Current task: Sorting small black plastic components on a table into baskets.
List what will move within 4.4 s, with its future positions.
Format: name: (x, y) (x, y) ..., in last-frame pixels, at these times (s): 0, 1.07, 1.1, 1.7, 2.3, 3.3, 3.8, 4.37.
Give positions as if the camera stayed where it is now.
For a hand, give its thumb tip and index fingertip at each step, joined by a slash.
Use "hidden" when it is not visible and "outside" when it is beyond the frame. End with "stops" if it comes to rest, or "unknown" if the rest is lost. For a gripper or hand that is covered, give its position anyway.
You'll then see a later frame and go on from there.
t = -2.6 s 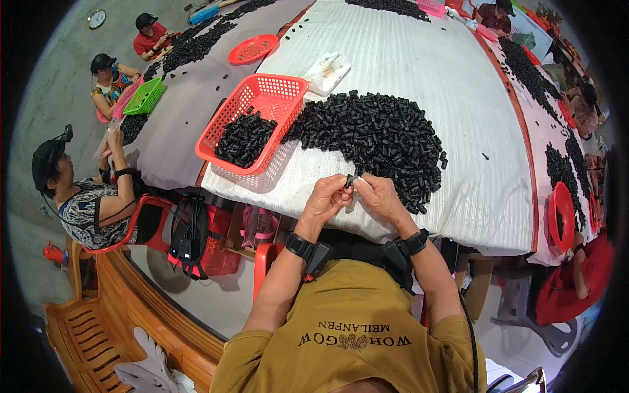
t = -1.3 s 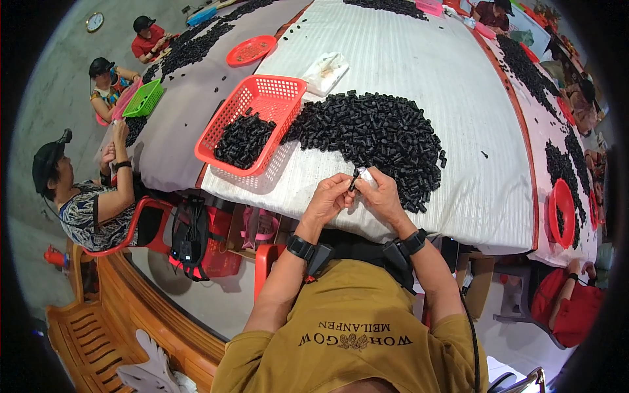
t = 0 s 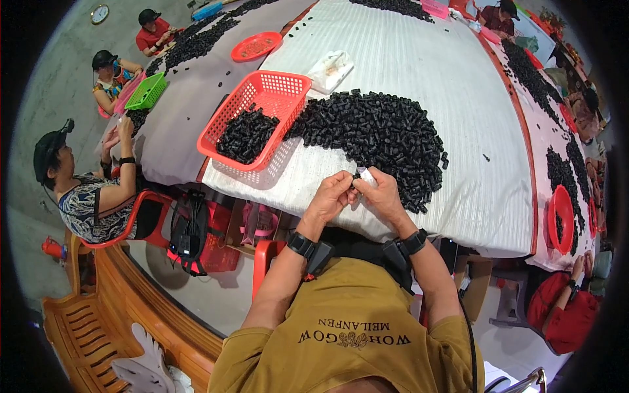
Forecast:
small white-handled trimming blade: (367, 176) (369, 174) (368, 174) (367, 176) (371, 175) (382, 171) (370, 175) (368, 173)
small black plastic component: (355, 180) (350, 182) (350, 182) (353, 184) (337, 170) hidden hidden hidden
left hand: (348, 175)/(353, 183) (345, 175)/(351, 185) (345, 175)/(351, 185) (349, 177)/(352, 187) (333, 164)/(335, 171) (362, 180)/(355, 176) (350, 174)/(357, 181) (351, 178)/(356, 183)
right hand: (357, 181)/(362, 187) (362, 177)/(367, 186) (362, 177)/(367, 186) (358, 181)/(365, 187) (361, 178)/(368, 187) (376, 170)/(372, 181) (362, 179)/(366, 185) (361, 180)/(366, 185)

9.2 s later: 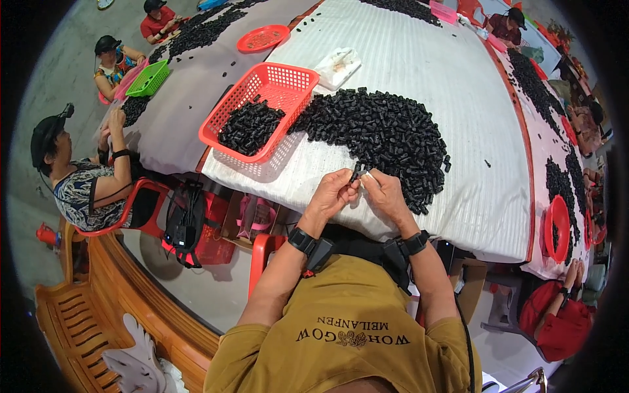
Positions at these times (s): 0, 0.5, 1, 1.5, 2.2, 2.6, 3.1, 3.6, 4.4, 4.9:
small black plastic component: hidden hidden hidden hidden hidden hidden hidden (357, 163) (360, 177) (361, 181)
left hand: (348, 170)/(354, 178) (349, 172)/(355, 179) (351, 172)/(356, 180) (348, 172)/(354, 180) (348, 171)/(353, 180) (348, 171)/(356, 178) (243, 114)/(250, 118) (360, 168)/(352, 165) (355, 173)/(359, 179) (357, 175)/(358, 180)

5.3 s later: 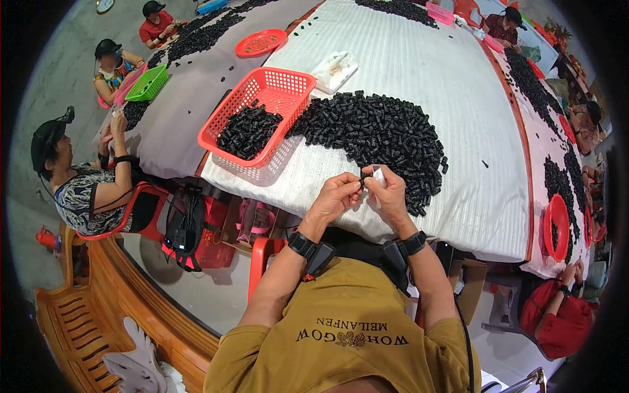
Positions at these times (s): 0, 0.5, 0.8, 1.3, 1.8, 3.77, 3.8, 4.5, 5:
small white-handled trimming blade: (378, 176) (377, 179) (371, 174) (364, 179) stops
left hand: (357, 182)/(359, 183) (352, 176)/(355, 176) (347, 174)/(354, 176) stops

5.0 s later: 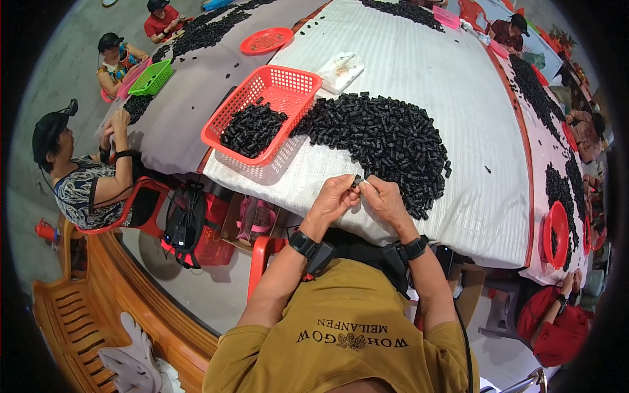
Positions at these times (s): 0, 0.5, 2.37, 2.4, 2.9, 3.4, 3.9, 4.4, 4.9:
small white-handled trimming blade: (364, 182) (364, 181) (371, 174) (372, 174) stops
small black plastic component: hidden hidden (354, 160) (354, 162) (355, 178) (360, 184) stops
left hand: (350, 175)/(356, 183) (349, 175)/(356, 183) (354, 164)/(349, 160) (354, 167)/(349, 164) (349, 173)/(360, 178) (357, 179)/(362, 184) stops

